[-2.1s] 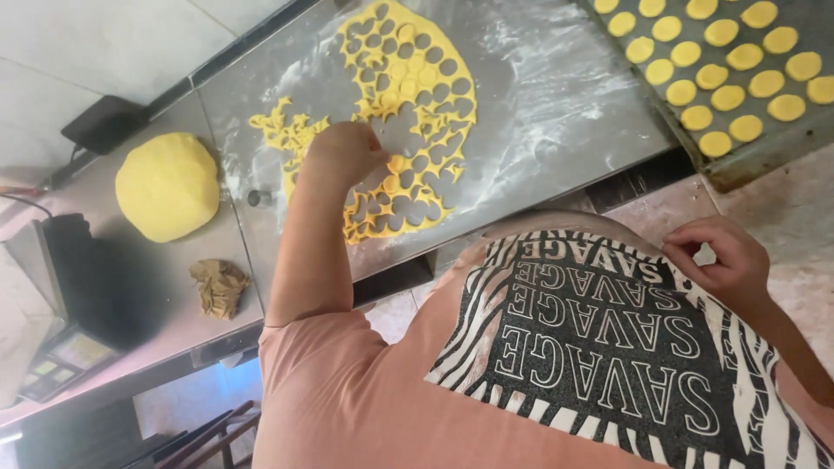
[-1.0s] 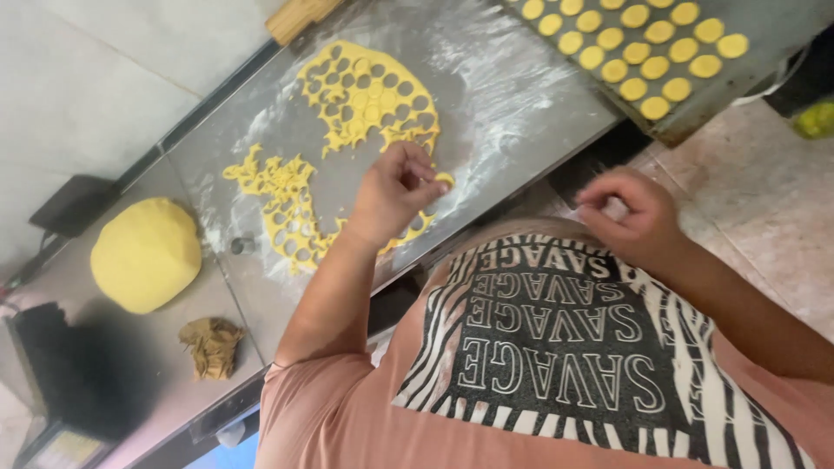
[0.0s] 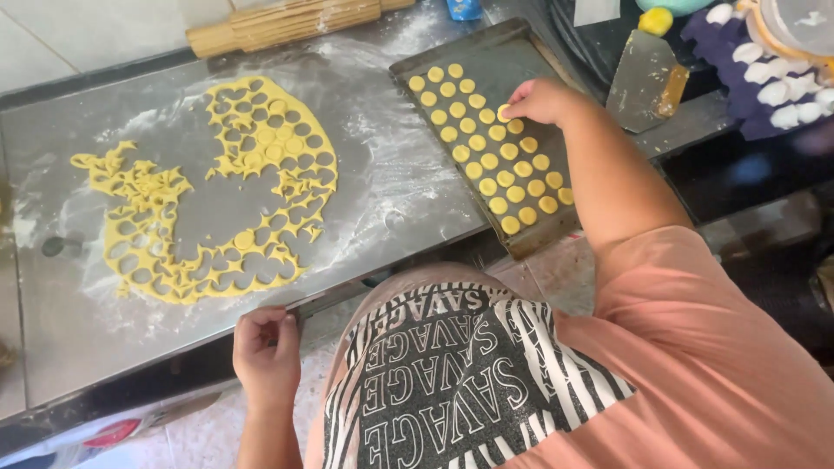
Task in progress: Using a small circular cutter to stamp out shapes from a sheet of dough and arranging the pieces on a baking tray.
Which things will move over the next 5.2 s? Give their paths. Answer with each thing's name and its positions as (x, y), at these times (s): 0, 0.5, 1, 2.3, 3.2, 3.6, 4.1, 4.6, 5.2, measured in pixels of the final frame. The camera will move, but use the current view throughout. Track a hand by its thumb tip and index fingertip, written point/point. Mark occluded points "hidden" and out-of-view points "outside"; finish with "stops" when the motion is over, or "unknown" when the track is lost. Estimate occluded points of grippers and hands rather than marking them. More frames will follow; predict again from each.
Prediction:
small yellow dough round: (245, 240) (245, 240) (245, 240) (236, 225) (495, 90) (501, 91) (492, 93) stops
small yellow dough round: hidden hidden hidden hidden (284, 105) (284, 105) (284, 105) (284, 106) (430, 67)
left hand: (286, 319)/(284, 317) (266, 320)/(272, 317) (199, 301)/(195, 301) (194, 307)/(192, 304) (202, 302)/(197, 292) (209, 298)/(199, 293) (210, 302)/(205, 297) (203, 308)/(205, 305) (189, 303)/(197, 305)
right hand: (501, 113)/(512, 108) (495, 108)/(506, 97) (268, 226)/(263, 215) (250, 230)/(252, 213) (495, 90)/(496, 85) (505, 91)/(502, 81) (352, 94)/(352, 83) (284, 119)/(287, 99) (431, 67)/(437, 66)

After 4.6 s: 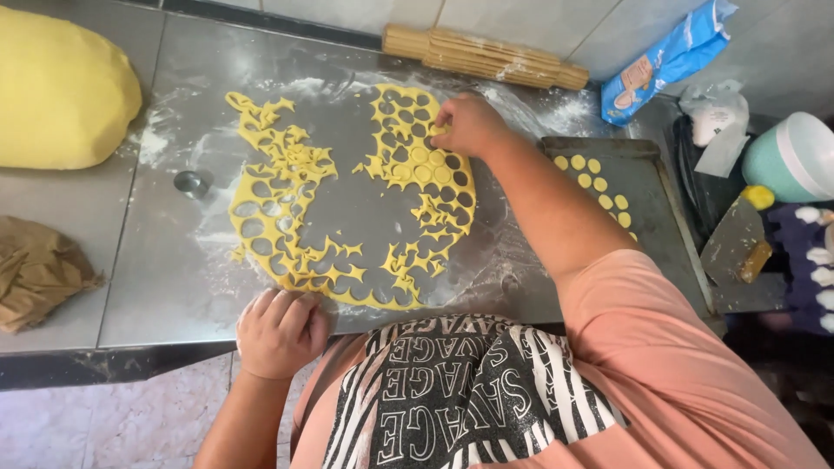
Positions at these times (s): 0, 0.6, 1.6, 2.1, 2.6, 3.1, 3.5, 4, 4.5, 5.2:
small yellow dough round: (437, 132) (582, 160) (613, 188) stops
small yellow dough round: (418, 154) (418, 154) (418, 154) (418, 154) (417, 155) (416, 157) (420, 157) (546, 133) (608, 171) (607, 167)
left hand: (308, 306)/(313, 304) (298, 296)/(305, 301) (290, 300)/(300, 300) (300, 300)/(310, 298) (306, 302)/(309, 300) (309, 300)/(310, 301) (305, 299)/(308, 300) (298, 295)/(308, 297) (294, 299)/(303, 301) (336, 218)/(347, 204)
right hand: (431, 143)/(439, 126) (584, 159)/(588, 160) (612, 185)/(616, 184) (449, 144)/(456, 149) (381, 151)/(396, 148) (425, 146)/(416, 150) (429, 163)/(417, 153) (548, 134)/(551, 118) (611, 171)/(610, 161) (610, 206)/(612, 190)

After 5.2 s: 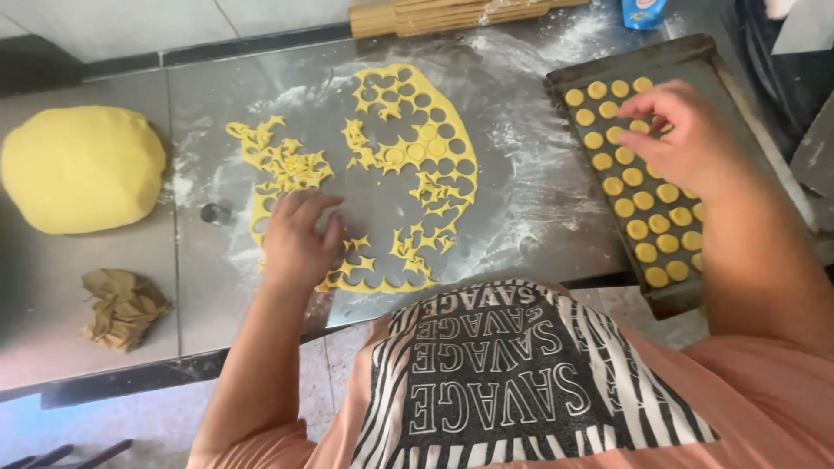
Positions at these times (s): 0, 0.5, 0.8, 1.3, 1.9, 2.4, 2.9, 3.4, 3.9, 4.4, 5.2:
small yellow dough round: (394, 155) (394, 155) (394, 155) hidden hidden (404, 159) (574, 164) (754, 249) stops
left hand: (334, 216)/(340, 201) (384, 171)/(389, 133) (350, 121)/(363, 129) (402, 144)/(392, 143) (415, 185)/(417, 186) (403, 164)/(396, 155) (575, 174)/(572, 165) (759, 250)/(759, 247) (758, 248)/(754, 245) (739, 234)/(740, 221) (412, 152)/(402, 155)
right hand: (626, 135)/(626, 116) (630, 295)/(641, 281) (624, 325)/(637, 313) (632, 342)/(642, 330) (649, 343)/(659, 328) (679, 350)/(690, 336) (724, 367)/(732, 353) (775, 421)/(783, 409) (801, 423)/(807, 412) (796, 416)/(800, 403) (668, 370)/(671, 356)

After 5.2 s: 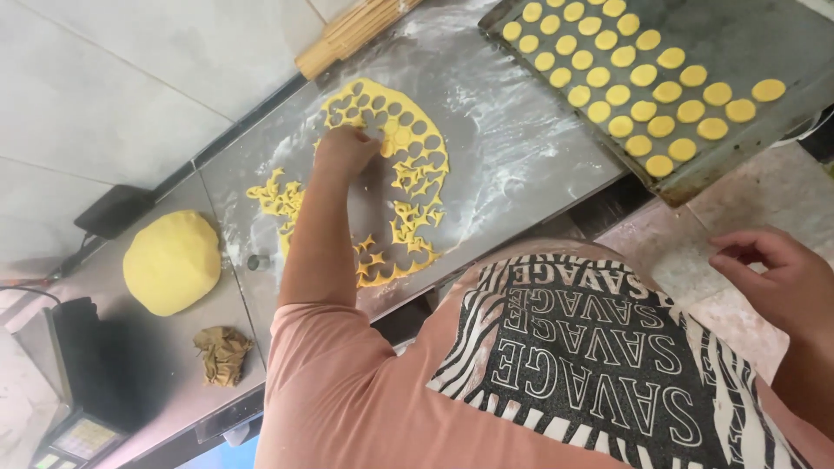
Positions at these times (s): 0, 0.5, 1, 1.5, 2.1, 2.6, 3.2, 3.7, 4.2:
small yellow dough round: hidden (384, 151) (474, 111) (729, 66) (741, 68) (737, 75) stops
left hand: (371, 150)/(362, 156) (388, 154)/(375, 153) (469, 120)/(458, 107) (718, 59)/(714, 52) (730, 61)/(735, 60) (625, 69)/(627, 69) (389, 135)/(379, 115) (384, 152)/(381, 147) (385, 150)/(384, 142)
right hand: (716, 257)/(715, 241) (684, 293)/(684, 277) (721, 291)/(719, 278) (811, 267)/(807, 254) outside (825, 242)/(820, 229) (708, 259)/(706, 245) (677, 272)/(677, 260) (682, 270)/(680, 258)

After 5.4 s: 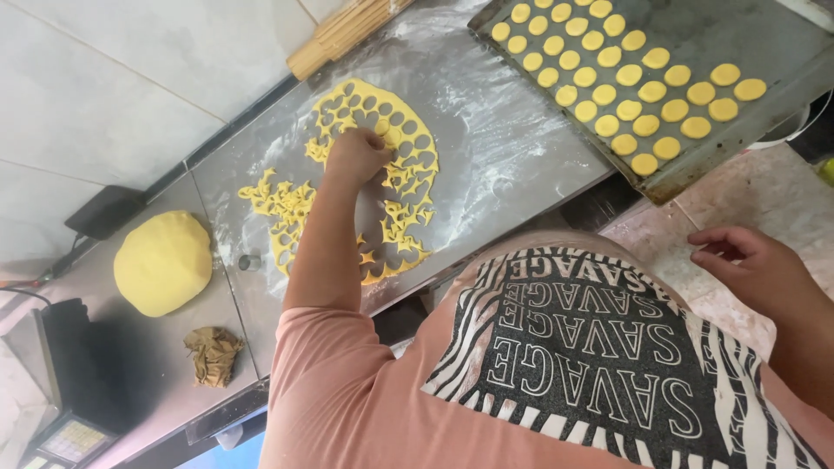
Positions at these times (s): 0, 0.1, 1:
left hand: (388, 157)/(382, 154) (392, 158)/(387, 158) (378, 125)/(362, 133)

